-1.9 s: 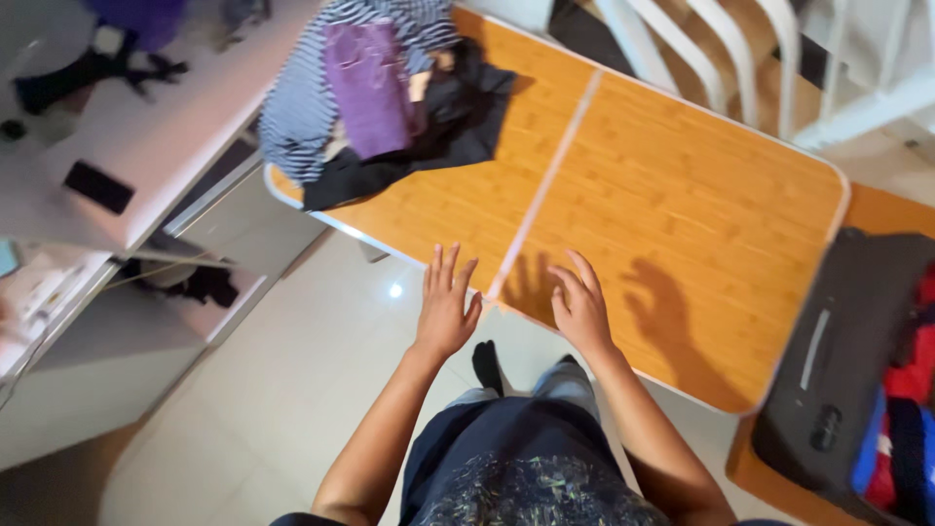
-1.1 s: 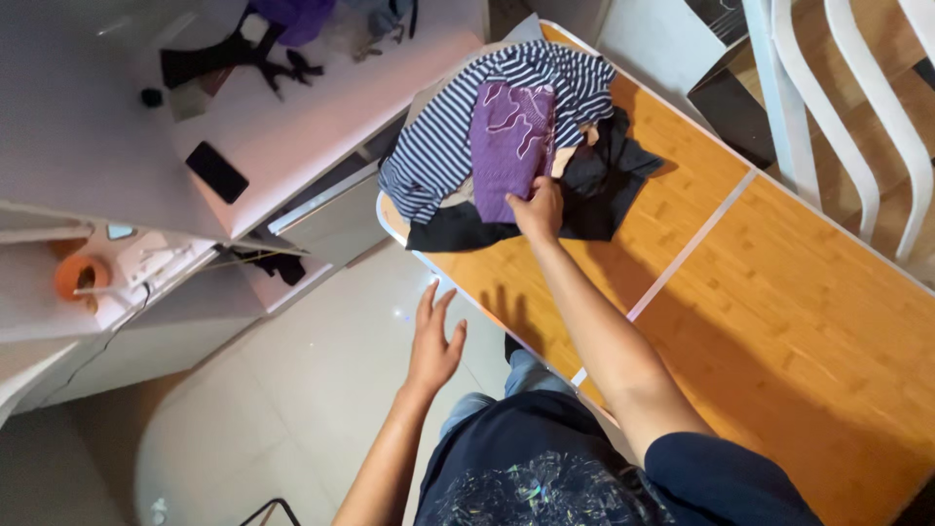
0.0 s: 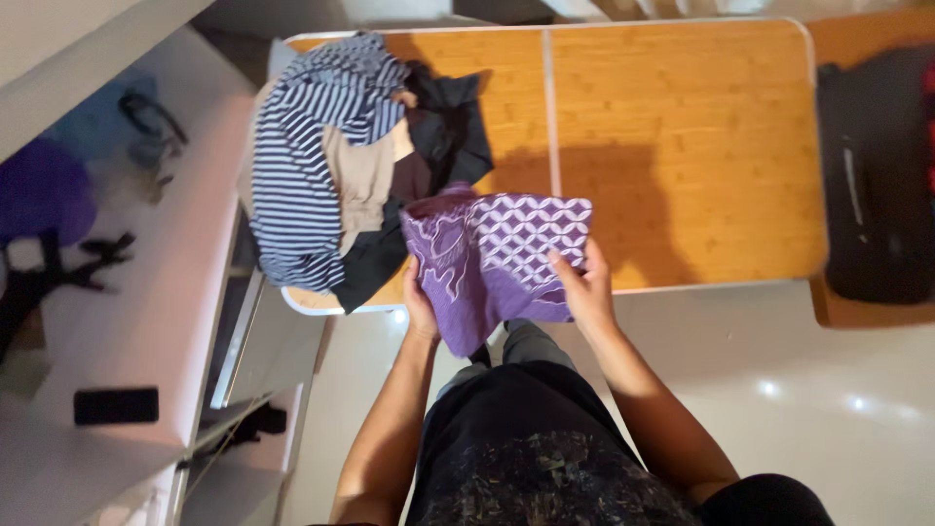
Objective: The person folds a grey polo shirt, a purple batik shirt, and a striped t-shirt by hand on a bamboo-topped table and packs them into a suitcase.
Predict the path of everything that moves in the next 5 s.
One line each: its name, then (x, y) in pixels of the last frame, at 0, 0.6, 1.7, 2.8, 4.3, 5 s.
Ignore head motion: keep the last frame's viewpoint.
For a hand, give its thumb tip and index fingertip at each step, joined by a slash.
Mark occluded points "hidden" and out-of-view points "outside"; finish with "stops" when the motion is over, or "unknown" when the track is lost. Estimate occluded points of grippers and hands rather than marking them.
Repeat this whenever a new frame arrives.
purple batik shirt: (494, 266) (706, 165) (632, 195) (759, 44) outside (666, 134)
left hand: (417, 262)/(444, 243) (523, 169)/(511, 159) (473, 245)/(468, 240) outside outside (507, 250)/(504, 248)
right hand: (553, 256)/(558, 240) (632, 293)/(644, 274) (709, 209)/(701, 194) unknown

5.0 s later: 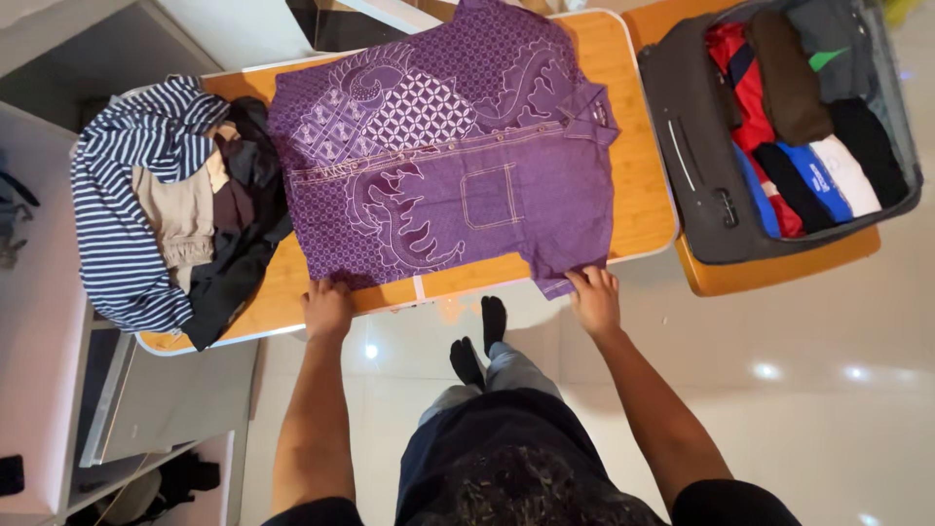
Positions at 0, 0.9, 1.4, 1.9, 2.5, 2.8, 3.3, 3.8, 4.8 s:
purple batik shirt: (446, 158) (449, 184) (450, 177) (438, 169) (446, 175) (445, 169) (457, 177) (456, 194) (473, 183)
left hand: (344, 293)/(342, 292) (356, 327)/(358, 320) (340, 289)/(340, 281) (317, 232)/(308, 229) (320, 253)/(304, 258) (304, 246)/(295, 253) (413, 240)/(409, 240) (537, 216)/(532, 220) (567, 225)/(562, 199)
right hand: (571, 293)/(567, 273) (596, 310)/(582, 286) (596, 225)/(591, 217) (541, 155)/(536, 150) (551, 166)/(548, 156) (561, 212)/(551, 194) (582, 233)/(590, 205) (595, 209)/(603, 211) (574, 208)/(570, 188)

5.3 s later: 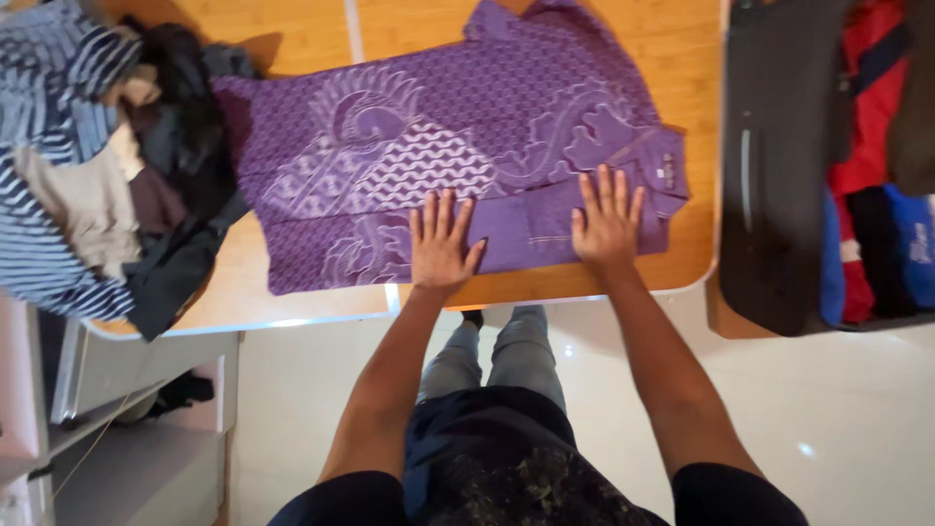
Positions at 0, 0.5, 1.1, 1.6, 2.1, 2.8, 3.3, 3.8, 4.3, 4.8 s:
purple batik shirt: (453, 164) (455, 164) (449, 170) (453, 166) (457, 152) (459, 209) (443, 212) (450, 212) (462, 221) (466, 224)
left hand: (482, 241)/(467, 198) (337, 270)/(297, 241) (281, 130)/(271, 91) (261, 91)/(258, 73) (240, 124)/(229, 116) (275, 234)/(273, 210) (252, 227)/(247, 213) (275, 255)/(270, 238) (550, 283)/(559, 247) (543, 214)/(541, 208)
right hand: (576, 213)/(586, 175) (585, 216)/(593, 179) (594, 45)/(574, 14) (581, 34)/(575, 26) (653, 67)/(669, 39) (565, 195)/(608, 155) (624, 265)/(611, 248) (578, 290)/(573, 270) (574, 287)/(569, 270) (587, 272)/(592, 233)

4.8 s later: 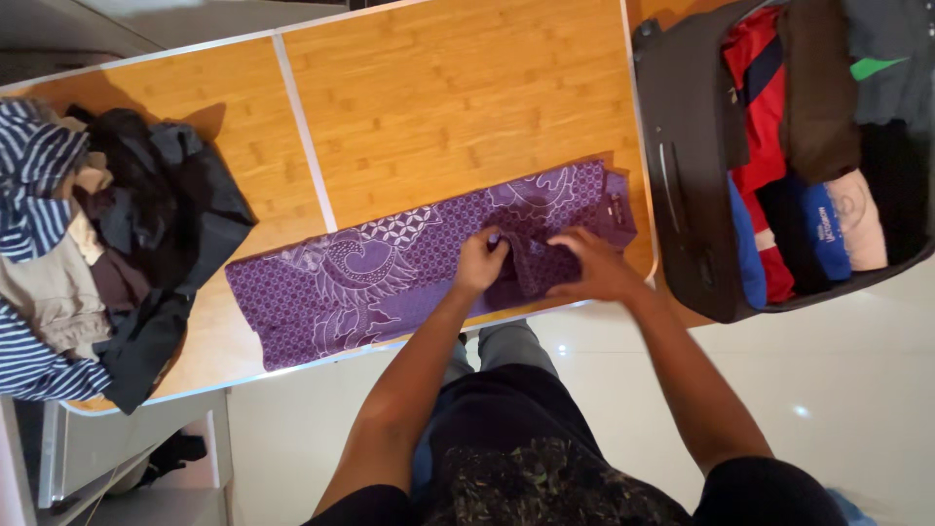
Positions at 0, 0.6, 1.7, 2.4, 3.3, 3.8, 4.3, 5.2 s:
purple batik shirt: (435, 263) (427, 265) (434, 258) (433, 259) (451, 221) (447, 215) (444, 219) (430, 235)
left hand: (507, 241)/(504, 235) (497, 235)/(495, 241) (503, 221)/(485, 205) (526, 242)/(523, 200) (400, 212)/(373, 176) (374, 220)/(330, 208) (291, 266)/(250, 265) (278, 294)/(263, 297)
right hand: (554, 291)/(553, 253) (527, 296)/(537, 263) (571, 193)/(576, 169) (530, 228)/(535, 194) (554, 173)/(553, 136) (554, 169)/(559, 134) (552, 172)/(558, 135) (384, 250)/(380, 216)

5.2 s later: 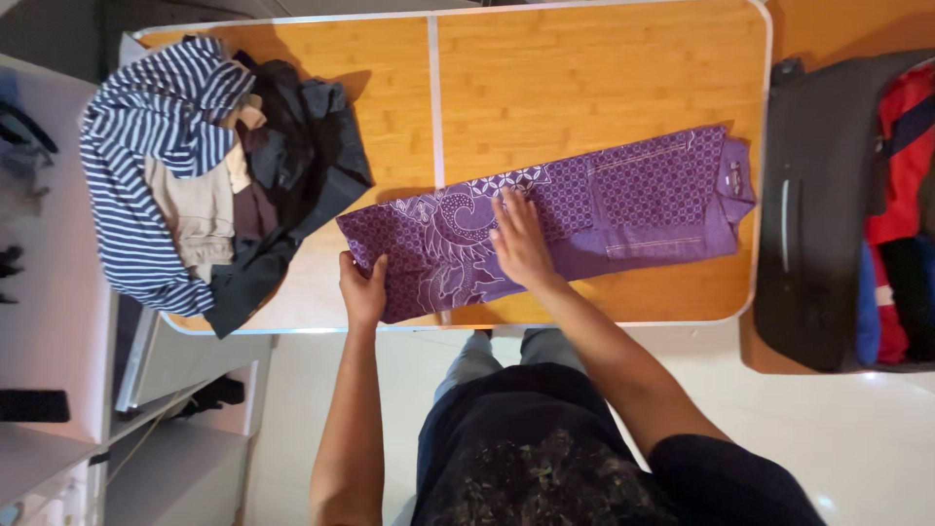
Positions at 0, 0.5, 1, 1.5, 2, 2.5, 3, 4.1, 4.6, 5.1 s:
purple batik shirt: (541, 224) (542, 221) (588, 206) (589, 215) (575, 217) (579, 216) (588, 205) (567, 206) (558, 213) (577, 210)
left hand: (383, 256)/(367, 256) (421, 254)/(371, 205) (536, 229)/(505, 192) (470, 234)/(457, 236) (460, 243)/(450, 245) (604, 208)/(583, 206) (591, 226)/(572, 191) (576, 243)/(559, 187) (559, 244)/(541, 187) (569, 251)/(535, 208)
right hand: (493, 231)/(496, 197) (443, 242)/(426, 220) (554, 197)/(531, 198) (512, 226)/(514, 194) (512, 235)/(516, 204) (570, 224)/(545, 224) (675, 247)/(664, 241) (594, 198)/(602, 160) (588, 227)/(592, 194) (625, 222)/(631, 190)

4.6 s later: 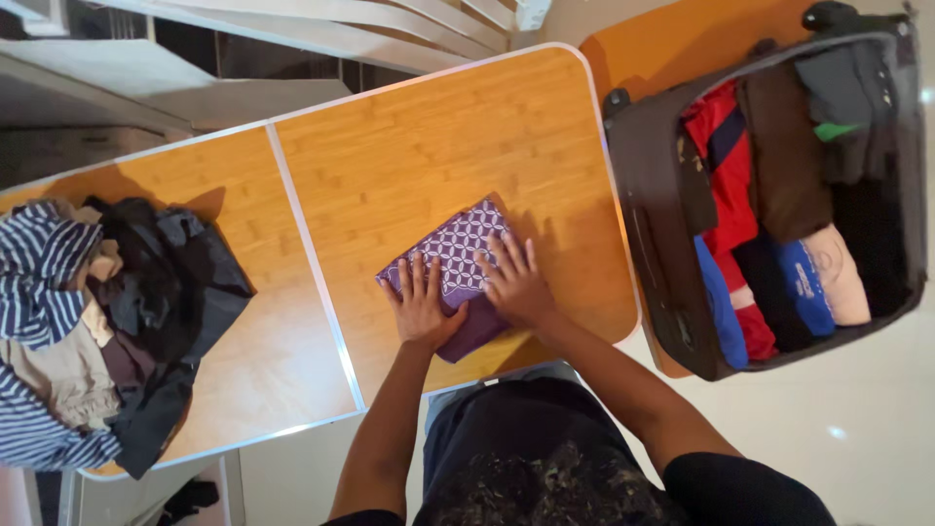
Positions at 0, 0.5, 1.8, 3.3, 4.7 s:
purple batik shirt: (456, 278) (473, 270) (477, 283) (477, 292) (502, 328)
left hand: (467, 305)/(434, 256) (477, 310)/(435, 276) (449, 319)/(445, 317) (461, 307)/(459, 283) (482, 313)/(491, 290)
right hand: (487, 285)/(480, 254) (521, 271)/(517, 241) (508, 319)/(511, 309) (494, 329)/(489, 304) (526, 338)/(534, 316)

